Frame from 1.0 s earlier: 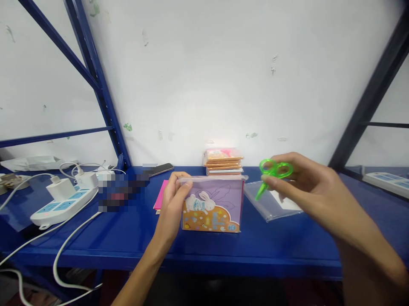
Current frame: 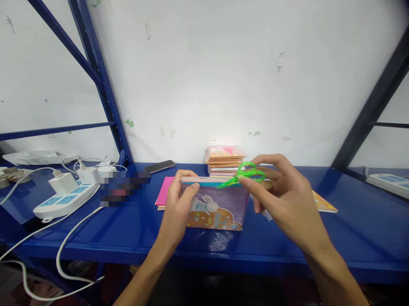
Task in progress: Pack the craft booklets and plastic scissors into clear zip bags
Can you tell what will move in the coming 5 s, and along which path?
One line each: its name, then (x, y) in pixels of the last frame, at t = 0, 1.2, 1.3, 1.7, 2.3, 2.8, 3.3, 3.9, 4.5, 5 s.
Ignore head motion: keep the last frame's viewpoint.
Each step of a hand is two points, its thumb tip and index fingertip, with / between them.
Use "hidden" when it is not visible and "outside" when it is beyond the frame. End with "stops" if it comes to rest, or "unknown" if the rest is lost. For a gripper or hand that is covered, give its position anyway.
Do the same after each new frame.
purple craft booklet in clear zip bag: (216, 205) (212, 207) (211, 207) (214, 205) (225, 232) (229, 243) stops
green plastic scissors: (243, 177) (220, 193) (219, 198) (219, 214) (227, 236) (229, 243) stops
left hand: (196, 182)/(197, 180) (204, 184)/(201, 181) (204, 184)/(200, 180) (200, 186)/(200, 180) (208, 197)/(203, 195) (211, 214)/(213, 207) (224, 214)/(223, 206) (224, 214)/(227, 216) (225, 215)/(230, 221) (222, 215)/(231, 223)
right hand: (240, 178)/(251, 167) (223, 190)/(222, 187) (220, 193)/(217, 195) (233, 186)/(230, 179) (233, 193)/(231, 193) (241, 208)/(234, 208) (245, 211)/(236, 212) (248, 215)/(238, 217) (252, 213)/(240, 218) (255, 215)/(239, 218)

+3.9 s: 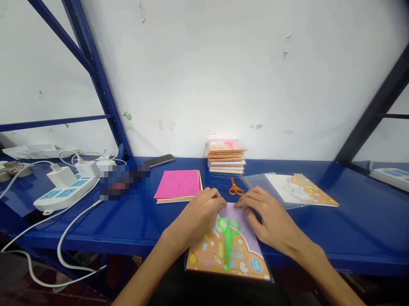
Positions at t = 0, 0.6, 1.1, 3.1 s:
purple craft booklet in clear zip bag: (228, 239) (227, 239) (228, 239) (220, 206)
green plastic scissors: (228, 237) (227, 238) (228, 237) (227, 203)
left hand: (223, 207)/(225, 210) (223, 209)/(228, 215) (220, 209)/(230, 216) (143, 200)/(153, 202)
right hand: (247, 209)/(237, 211) (251, 207)/(239, 212) (254, 209)/(238, 211) (259, 220)/(249, 227)

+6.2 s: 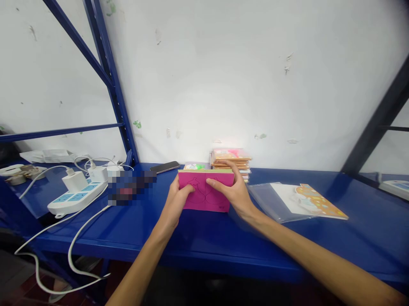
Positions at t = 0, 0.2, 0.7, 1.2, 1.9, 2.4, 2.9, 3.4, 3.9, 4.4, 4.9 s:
pink stack of craft sheets: (205, 190) (206, 191) (208, 191) (209, 189) (209, 189) (209, 189) (209, 187) (218, 186) (202, 182) (220, 190) (221, 190)
orange and white rabbit booklet cover: (309, 200) (309, 200) (309, 200) (309, 200) (303, 195) (300, 194) (301, 185) (302, 168) (230, 185) (233, 201) (235, 199)
left hand: (196, 187)/(197, 173) (196, 188)/(195, 174) (202, 189)/(201, 178) (208, 187)/(205, 181) (208, 186)/(204, 179) (208, 187)/(205, 181) (206, 183)/(202, 176) (206, 180)/(207, 174) (199, 178)/(199, 171) (219, 190)/(214, 182) (223, 191)/(211, 179)
right hand: (210, 180)/(217, 164) (212, 178)/(218, 168) (211, 179)/(221, 165) (277, 160)/(270, 166) unknown

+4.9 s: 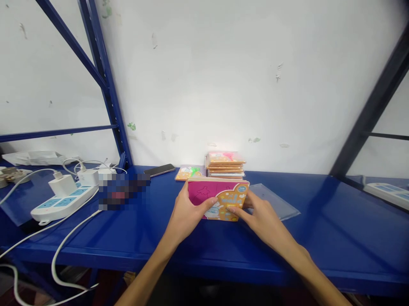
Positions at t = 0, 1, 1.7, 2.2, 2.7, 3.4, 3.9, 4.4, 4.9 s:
pink stack of craft sheets: (215, 194) (217, 196) (194, 184) (203, 185) (200, 184) (201, 184) (202, 190) stops
orange and white rabbit booklet cover: (228, 203) (230, 205) (213, 185) (224, 187) (218, 183) (217, 183) (218, 192) stops
clear zip bag: (275, 201) (275, 201) (263, 205) (271, 190) (282, 181) (272, 178) (276, 177) (270, 180) (268, 178)
left hand: (217, 195)/(206, 183) (222, 203)/(217, 190) (202, 186)/(194, 176) (209, 189)/(197, 170) (201, 184)/(193, 169) (201, 185)/(196, 171) (204, 192)/(200, 178) stops
right hand: (230, 205)/(230, 188) (235, 200)/(234, 173) (276, 200)/(290, 209) (295, 197)/(304, 208) (318, 184)/(309, 192) (301, 185)/(283, 176) (305, 183)/(294, 159) (302, 180)/(291, 159) (293, 179)/(278, 164)

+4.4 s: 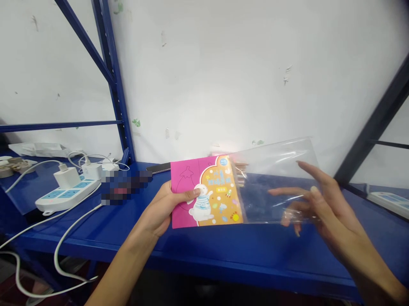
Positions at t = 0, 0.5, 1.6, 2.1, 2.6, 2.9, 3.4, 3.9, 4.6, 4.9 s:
pink stack of craft sheets: (204, 191) (205, 190) (203, 189) (203, 186) (201, 179) (208, 189) (214, 202) stops
orange and white rabbit booklet cover: (218, 195) (219, 193) (217, 192) (217, 189) (217, 182) (223, 194) (227, 208) stops
clear zip bag: (275, 183) (272, 181) (268, 180) (263, 182) (259, 179) (263, 194) (257, 208) (253, 210) stops
left hand: (204, 194)/(202, 180) (204, 193)/(201, 178) (206, 191)/(201, 174) (204, 189)/(200, 174) (203, 186)/(196, 172) (210, 192)/(204, 180) (217, 208)/(212, 191) (217, 207)/(212, 191) (210, 189)/(211, 182) (209, 189)/(212, 184)
right hand: (308, 185)/(296, 163) (298, 184)/(282, 168) (298, 182)/(283, 168) (291, 185)/(274, 172) (278, 191)/(288, 168) (282, 192)/(296, 167) (272, 202)/(271, 190) (257, 206)/(249, 189) (255, 205)/(246, 190) (252, 204)/(243, 187)

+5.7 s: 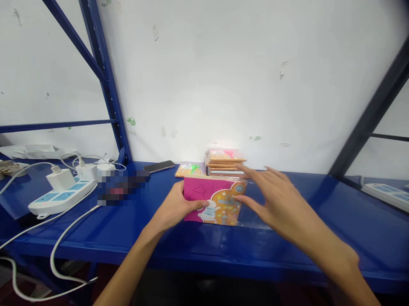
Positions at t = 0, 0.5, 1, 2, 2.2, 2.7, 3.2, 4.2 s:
pink stack of craft sheets: (213, 200) (207, 171) (213, 163) (198, 195) (198, 195) (199, 195) (208, 196) (211, 197)
orange and white rabbit booklet cover: (225, 206) (214, 186) (210, 179) (196, 206) (196, 206) (197, 207) (207, 208) (211, 209)
clear zip bag: (246, 207) (226, 195) (214, 194) (198, 197) (198, 197) (199, 196) (208, 197) (211, 198)
orange plastic scissors: (233, 200) (233, 200) (233, 200) (235, 202) (238, 206) (245, 197) (246, 180) (217, 192)
left hand: (213, 203)/(208, 188) (196, 181)/(179, 155) (199, 176)/(192, 159) (191, 173)/(184, 168) (192, 175)/(184, 168) (194, 179)/(186, 168) (205, 185)/(196, 171) (209, 189)/(204, 174)
right hand: (238, 195)/(235, 170) (233, 178)/(232, 179) (233, 177)/(224, 169) (237, 207)/(231, 199) (234, 212)/(237, 207) (236, 202)/(237, 199) (248, 177)/(253, 178) (223, 188)/(219, 187)

